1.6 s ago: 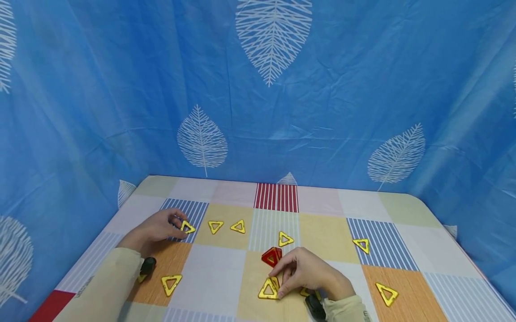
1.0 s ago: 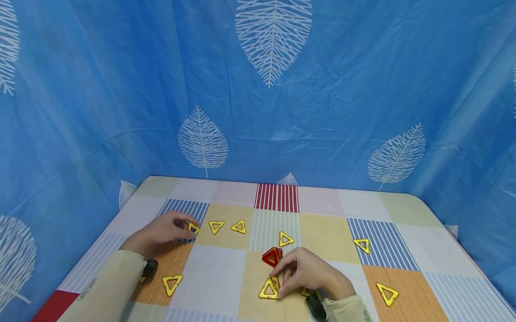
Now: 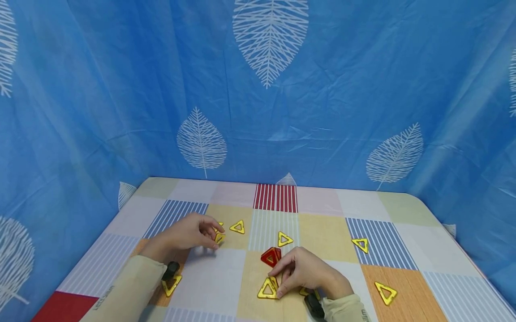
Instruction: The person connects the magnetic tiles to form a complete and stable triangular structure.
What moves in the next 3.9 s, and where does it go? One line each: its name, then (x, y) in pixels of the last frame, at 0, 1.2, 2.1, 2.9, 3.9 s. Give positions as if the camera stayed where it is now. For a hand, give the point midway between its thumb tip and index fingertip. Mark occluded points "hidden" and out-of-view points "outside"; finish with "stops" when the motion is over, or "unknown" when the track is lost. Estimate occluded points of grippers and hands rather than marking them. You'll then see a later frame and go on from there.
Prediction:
yellow and red triangle tile: (219, 237) (264, 281) (265, 281) (261, 281) (259, 279)
yellow and red triangle tile: (274, 284) (273, 282) (272, 282) (269, 278) (267, 274)
left hand: (223, 242) (266, 285) stops
right hand: (274, 288) (273, 286) (273, 289) (294, 274) (321, 280)

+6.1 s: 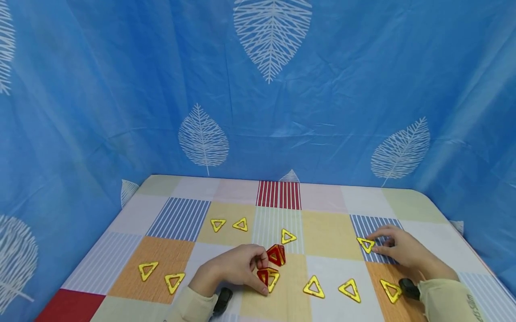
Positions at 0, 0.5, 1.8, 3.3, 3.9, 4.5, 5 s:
yellow and red triangle tile: (263, 276) (263, 277) (270, 280) (269, 279) (267, 270) (266, 266) (265, 263)
yellow and red triangle tile: (366, 244) (364, 242) (310, 256) (276, 278) (275, 271) (273, 265) (273, 264)
left hand: (269, 282) (268, 282) (269, 277) (268, 277) (267, 269) stops
right hand: (372, 245) (368, 242) (312, 253) (276, 278) (275, 273) (272, 270) (273, 270)

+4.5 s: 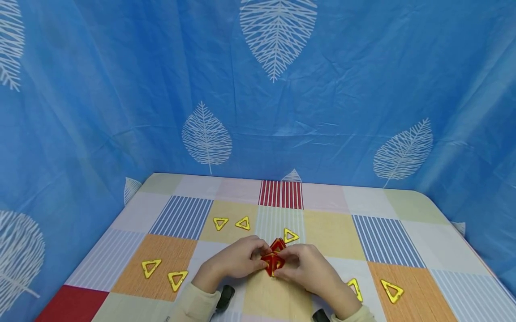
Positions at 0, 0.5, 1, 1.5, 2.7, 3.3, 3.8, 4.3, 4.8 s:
yellow and red triangle tile: (151, 267) (151, 267) (151, 267) (151, 267) (151, 267) (159, 259) (193, 255) (239, 270) (244, 285)
left hand: (271, 263) (271, 263) (269, 257) (235, 249) (152, 269) (165, 261) (204, 259) (246, 276) (248, 291)

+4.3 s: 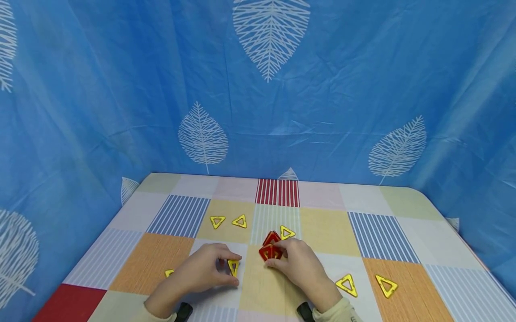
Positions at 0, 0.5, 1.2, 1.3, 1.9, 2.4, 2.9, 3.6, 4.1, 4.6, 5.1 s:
yellow and red triangle tile: (234, 267) (239, 282) (262, 290) (262, 291) (262, 291) (261, 291) (261, 291) (261, 291) (261, 291) (264, 284) (266, 282)
yellow and red triangle tile: (287, 233) (287, 233) (287, 233) (287, 233) (287, 233) (287, 233) (287, 231) (288, 230) (290, 237) (285, 271) (274, 278)
left hand: (242, 273) (244, 287) (262, 293) (262, 293) (261, 292) (259, 292) (260, 292) (260, 292) (260, 292) (265, 286) (268, 282)
right hand: (271, 258) (271, 258) (271, 257) (271, 257) (272, 251) (296, 234) (291, 233) (292, 233) (293, 238) (288, 272) (278, 281)

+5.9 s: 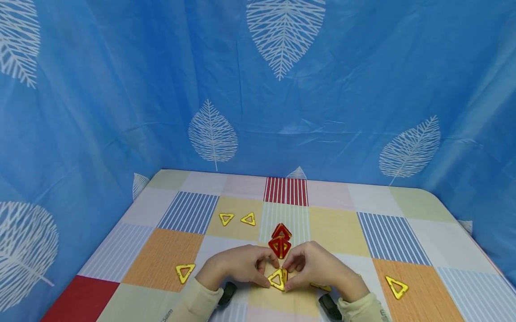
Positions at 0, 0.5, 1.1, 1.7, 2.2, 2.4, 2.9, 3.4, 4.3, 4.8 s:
yellow and red triangle tile: (185, 272) (185, 272) (185, 272) (185, 272) (184, 271) (185, 271) (197, 256) (223, 253) (268, 261) (273, 270)
left hand: (275, 279) (275, 279) (220, 255) (183, 269) (186, 271) (186, 271) (198, 256) (225, 253) (271, 267) (275, 274)

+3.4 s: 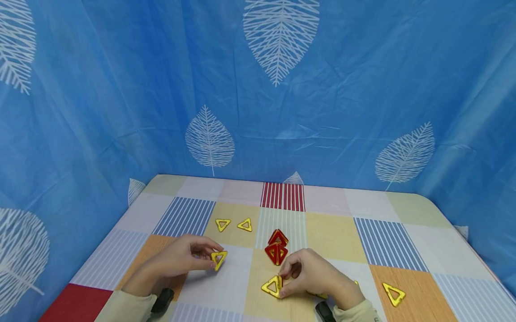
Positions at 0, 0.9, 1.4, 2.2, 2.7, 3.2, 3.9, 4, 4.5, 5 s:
yellow and red triangle tile: (272, 287) (272, 286) (272, 286) (272, 285) (275, 287) (279, 290) stops
yellow and red triangle tile: (218, 259) (265, 267) (270, 277) (271, 277) (271, 279) (272, 290) stops
left hand: (221, 260) (267, 273) (272, 281) (274, 281) (274, 282) (275, 288) stops
right hand: (282, 289) (282, 289) (280, 288) (279, 284) (281, 286) (296, 270) (349, 270) (365, 273) (405, 292) (396, 292)

